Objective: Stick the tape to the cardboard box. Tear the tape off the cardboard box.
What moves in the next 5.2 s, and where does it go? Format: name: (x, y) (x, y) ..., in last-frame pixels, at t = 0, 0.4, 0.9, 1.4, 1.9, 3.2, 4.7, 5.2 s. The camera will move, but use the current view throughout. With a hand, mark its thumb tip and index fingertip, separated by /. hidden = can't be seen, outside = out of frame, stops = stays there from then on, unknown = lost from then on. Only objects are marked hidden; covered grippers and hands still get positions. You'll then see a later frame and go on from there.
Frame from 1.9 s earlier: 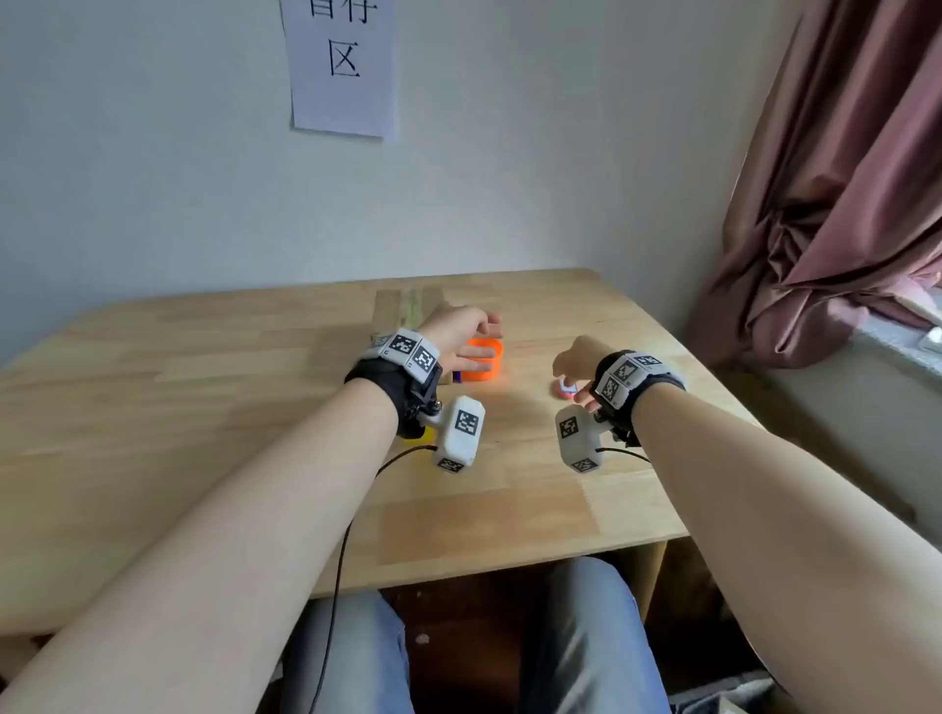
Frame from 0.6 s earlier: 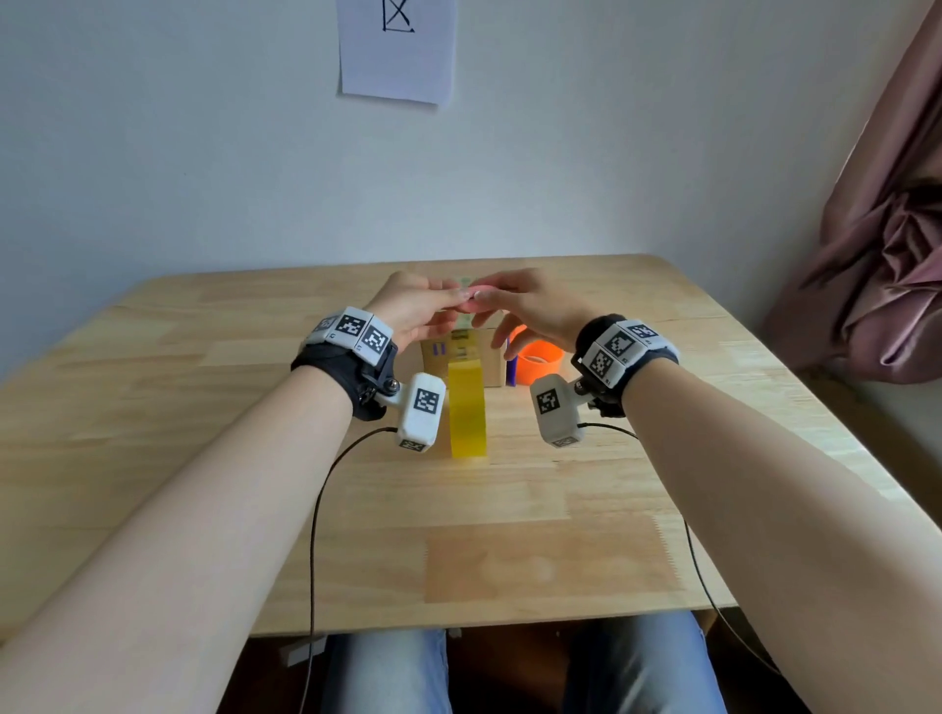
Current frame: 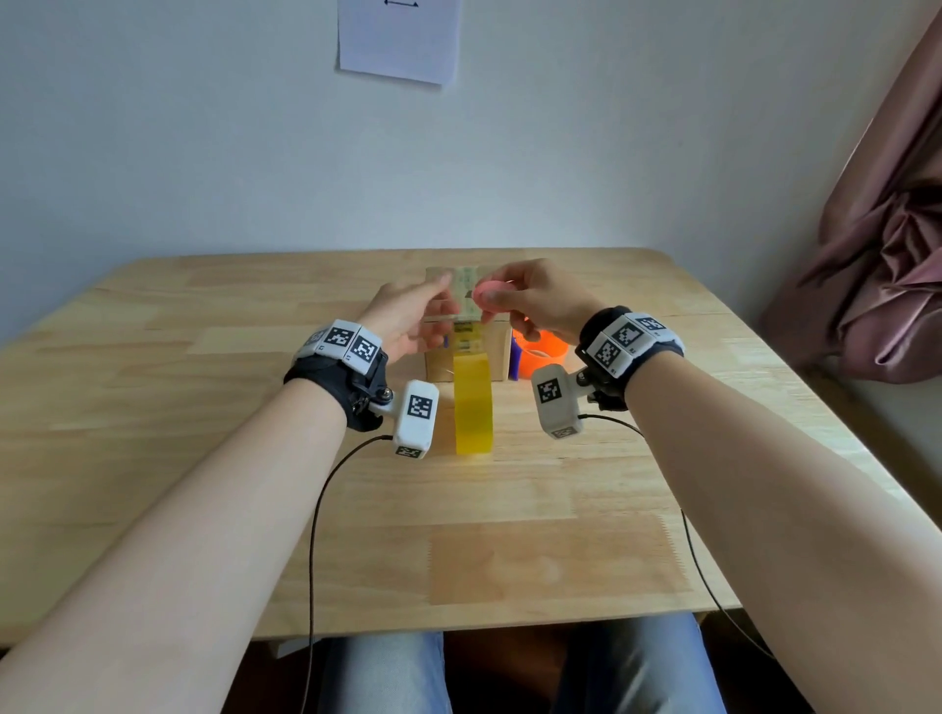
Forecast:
yellow tape roll: (473, 403) (473, 403) (476, 405) (476, 406) (476, 408) (476, 410) (559, 359) (633, 362)
small pink box cutter: (487, 294) (485, 317) (475, 334) (473, 339) (471, 341) (513, 351) (560, 396) (560, 396)
left hand: (454, 279)/(453, 298) (465, 348)/(451, 368) (476, 360)/(470, 383) (475, 364)/(470, 380) (475, 366)/(469, 377) (478, 370)/(476, 382) (474, 357)/(473, 373) (479, 362)/(468, 373)
right hand: (484, 296)/(482, 297) (477, 320)/(485, 321) (469, 345)/(473, 343) (474, 347)/(473, 346) (476, 347)/(473, 347) (513, 360)/(520, 365) (542, 323)/(564, 328) (613, 355)/(637, 353)

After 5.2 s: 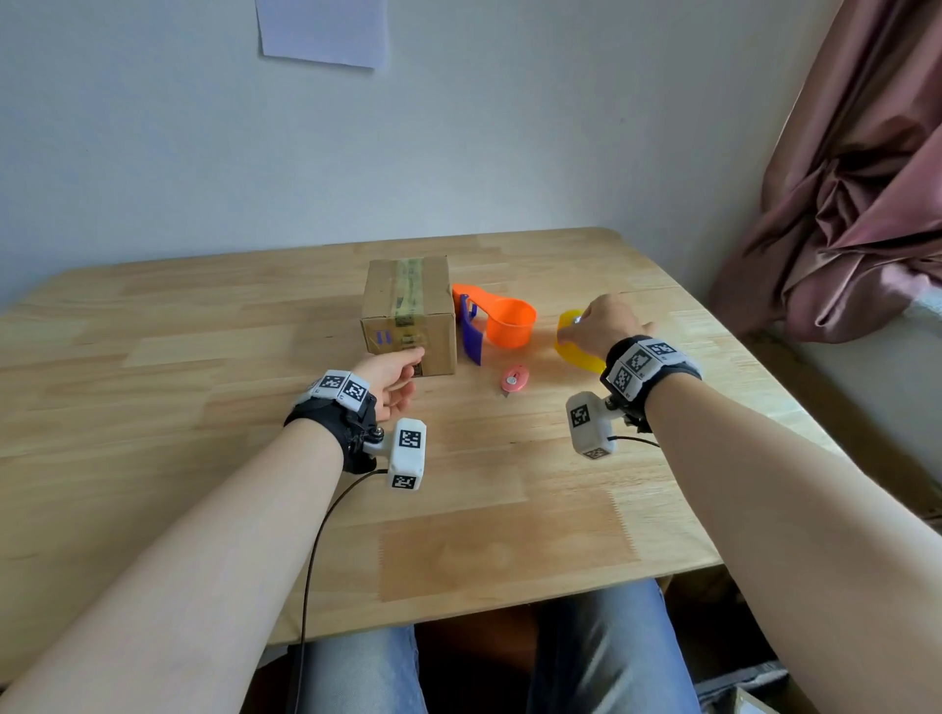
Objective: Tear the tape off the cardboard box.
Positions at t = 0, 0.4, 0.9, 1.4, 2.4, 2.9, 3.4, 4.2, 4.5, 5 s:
small cardboard box: (409, 315) (409, 315) (409, 315) (409, 315) (409, 315) (409, 315) (405, 313) (390, 287) stops
orange and purple tape dispenser: (493, 319) (493, 319) (493, 319) (493, 319) (493, 319) (493, 319) (493, 319) (493, 319) (456, 277) (477, 284)
left hand: (427, 353)/(417, 365) (429, 355)/(414, 366) (425, 358)/(408, 368) (423, 358)/(414, 367) (384, 302)/(377, 297) (384, 306)/(380, 305) (384, 306)/(378, 305) (361, 281)/(356, 278) (370, 284)/(350, 309) (460, 327)/(457, 334)
right hand: (560, 336)/(585, 332) (546, 363)/(581, 346) (415, 298)/(412, 290) (394, 336)/(415, 320) (403, 340)/(421, 315) (390, 343)/(419, 315) (411, 358)/(412, 309) (420, 282)/(403, 271) (463, 307)/(474, 317) (482, 314)/(495, 329)

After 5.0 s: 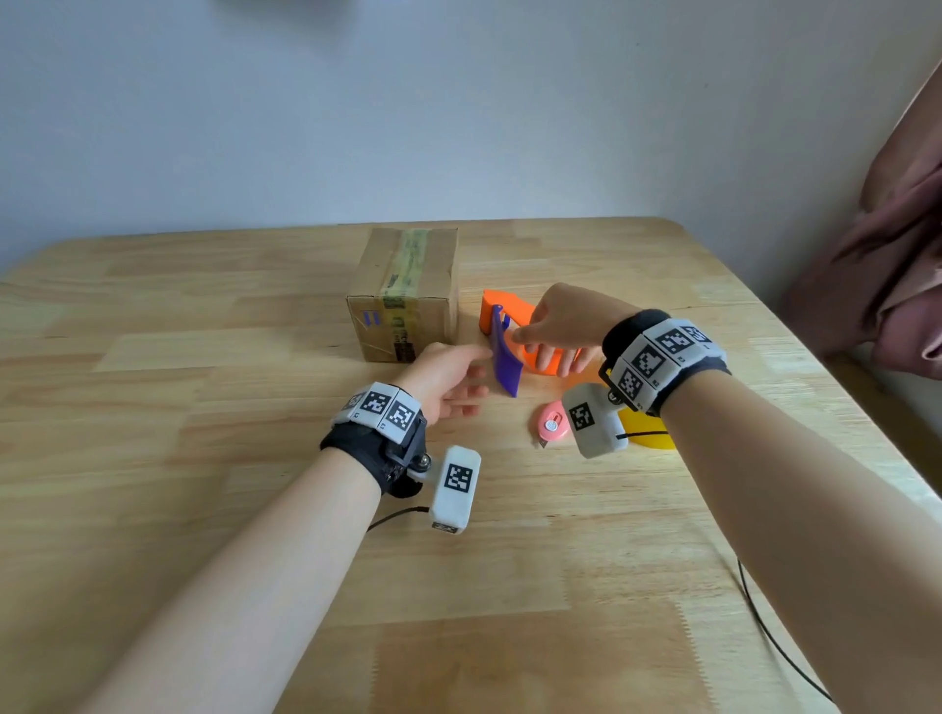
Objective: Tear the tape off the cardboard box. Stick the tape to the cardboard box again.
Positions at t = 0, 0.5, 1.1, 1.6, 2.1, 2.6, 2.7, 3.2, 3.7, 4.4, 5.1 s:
yellow tape roll: (649, 425) (649, 425) (571, 399) (360, 392) (330, 374) (358, 370) (364, 371) (385, 369) (390, 365) (393, 365) (406, 364)
orange and purple tape dispenser: (527, 339) (511, 325) stops
left hand: (489, 352)/(486, 358) (520, 349)/(520, 349) (481, 347)/(490, 348) (404, 355)/(412, 353) (381, 369)/(384, 360) (411, 352)/(410, 363) (416, 354)/(414, 363) (442, 348)/(421, 361) (443, 347)/(421, 362) (449, 349)/(427, 365) (460, 340)/(431, 369)
right hand: (518, 339)/(534, 358) (574, 366)/(587, 354) (552, 329)/(539, 334) (405, 353)/(400, 317) (369, 329)/(370, 311) (417, 318)/(413, 321) (424, 320)/(422, 325) (440, 313)/(439, 326) (445, 324)/(445, 327) (452, 322)/(450, 333) (451, 318)/(458, 324)

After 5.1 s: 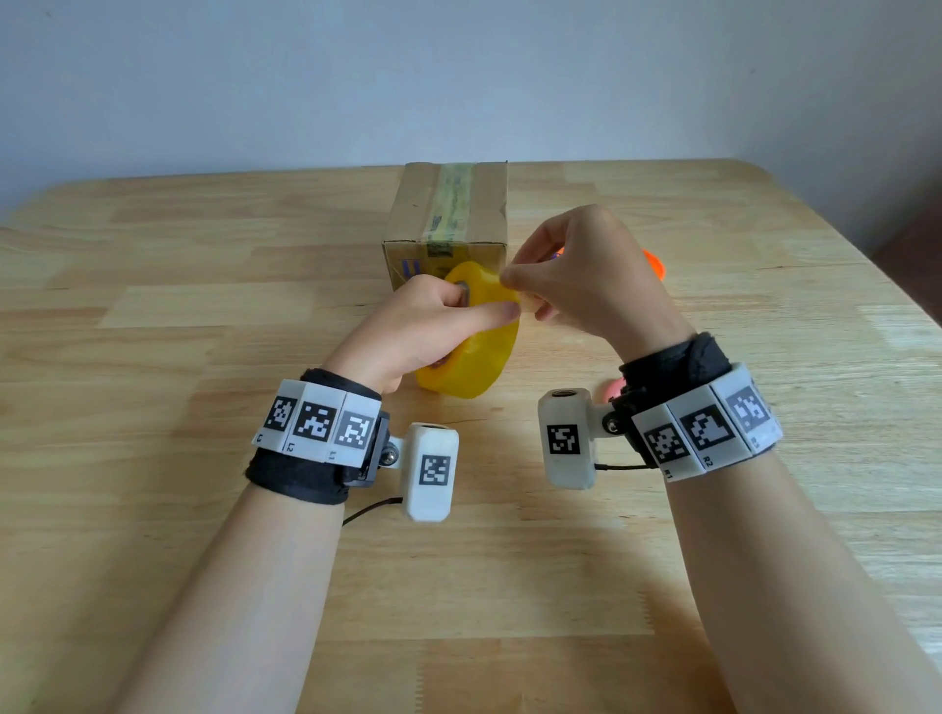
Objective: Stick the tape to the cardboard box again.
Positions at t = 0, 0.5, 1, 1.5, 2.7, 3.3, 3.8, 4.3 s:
yellow tape roll: (469, 330) (518, 321) (509, 315) (518, 318) (481, 331) (476, 325) (458, 329) (472, 333)
left hand: (521, 300)/(481, 335) (537, 286)/(499, 321) (511, 271)/(506, 307) (522, 284)/(489, 282) (495, 257)/(490, 243) (498, 260)/(496, 256) (492, 252)/(489, 252) (488, 262)/(483, 256)
right hand: (509, 273)/(518, 280) (518, 264)/(517, 263) (509, 240)/(509, 247) (509, 231)/(519, 234) (503, 234)/(505, 203) (508, 226)/(515, 216) (509, 236)/(500, 227) (494, 264)/(489, 261)

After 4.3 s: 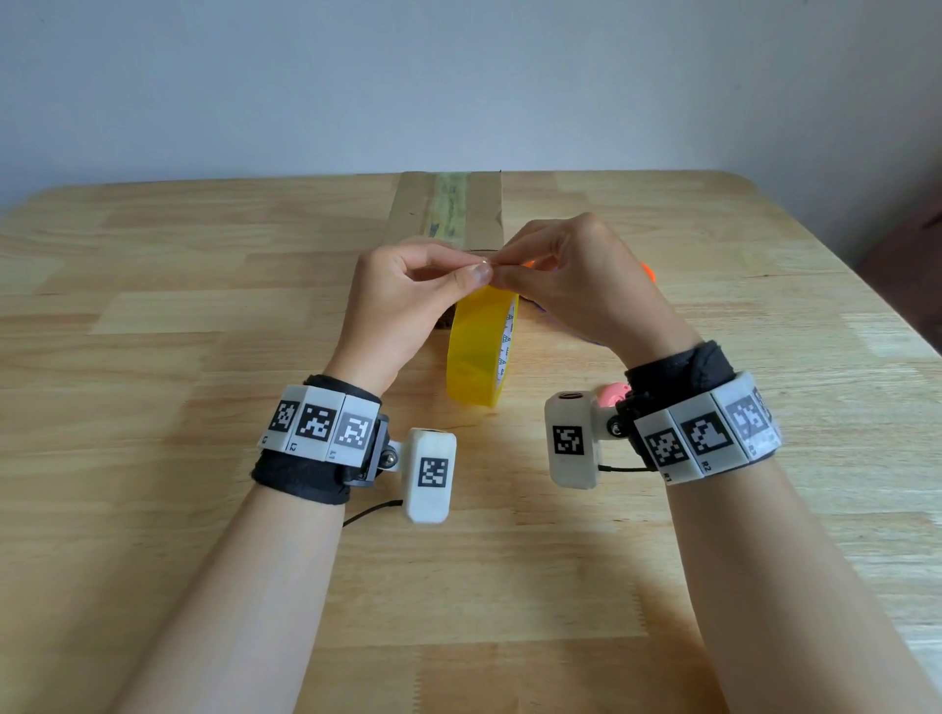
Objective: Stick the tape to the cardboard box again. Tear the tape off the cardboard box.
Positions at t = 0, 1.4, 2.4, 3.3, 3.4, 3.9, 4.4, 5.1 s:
yellow tape roll: (483, 345) (497, 350) (569, 305) (715, 378) (753, 379) stops
small cardboard box: (446, 231) (446, 231) (446, 231) (446, 231) (446, 231) (446, 231) (459, 264) (474, 305)
orange and purple tape dispenser: (646, 274) (646, 274) (646, 274) (646, 274) (646, 274) (584, 296) (598, 302) (617, 318)
left hand: (484, 271)/(479, 265) (504, 337)/(503, 330) (538, 275)/(536, 291) (533, 247)/(544, 234) (506, 237)/(517, 217) (438, 245)/(442, 229) (434, 253)/(438, 236) (441, 289)/(445, 271)
right hand: (490, 273)/(484, 269) (500, 261)/(504, 271) (506, 248)/(549, 275) (620, 347)/(676, 330) (615, 323)/(672, 312) (590, 311)/(582, 282) (575, 313)/(580, 316) (585, 397)/(585, 391)

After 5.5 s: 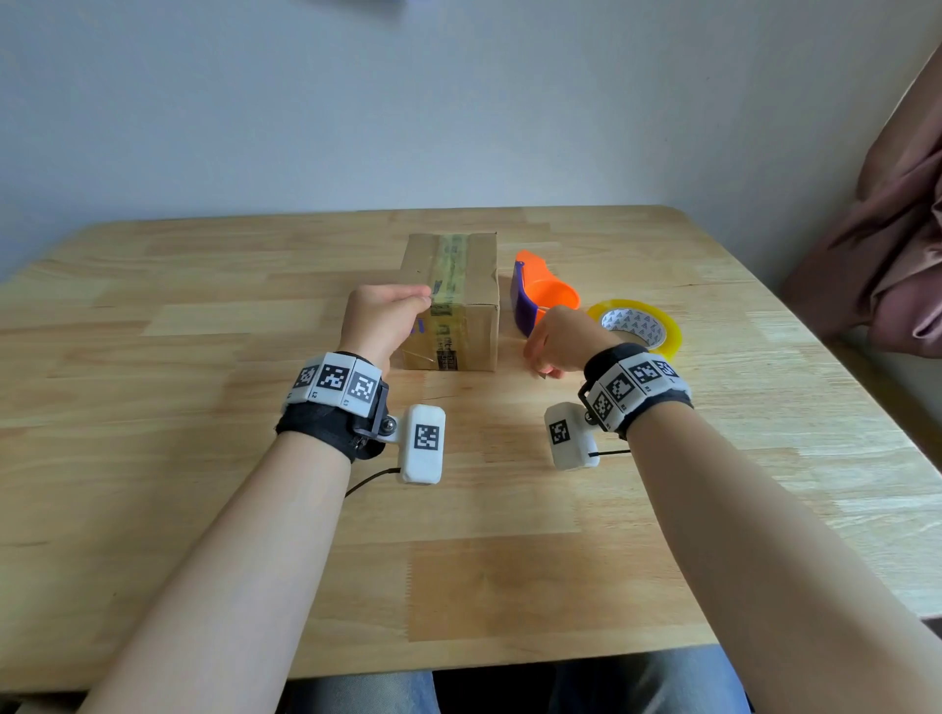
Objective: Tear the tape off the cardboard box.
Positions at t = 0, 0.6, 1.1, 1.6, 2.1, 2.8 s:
small pink box cutter: (542, 367) (534, 373) (536, 368) (536, 326) (539, 342) (526, 376)
right hand: (536, 355)/(534, 356) (526, 377)/(548, 375) (534, 363)/(536, 374) (530, 313)/(536, 328) (549, 357)/(553, 346) (498, 307)/(492, 317)

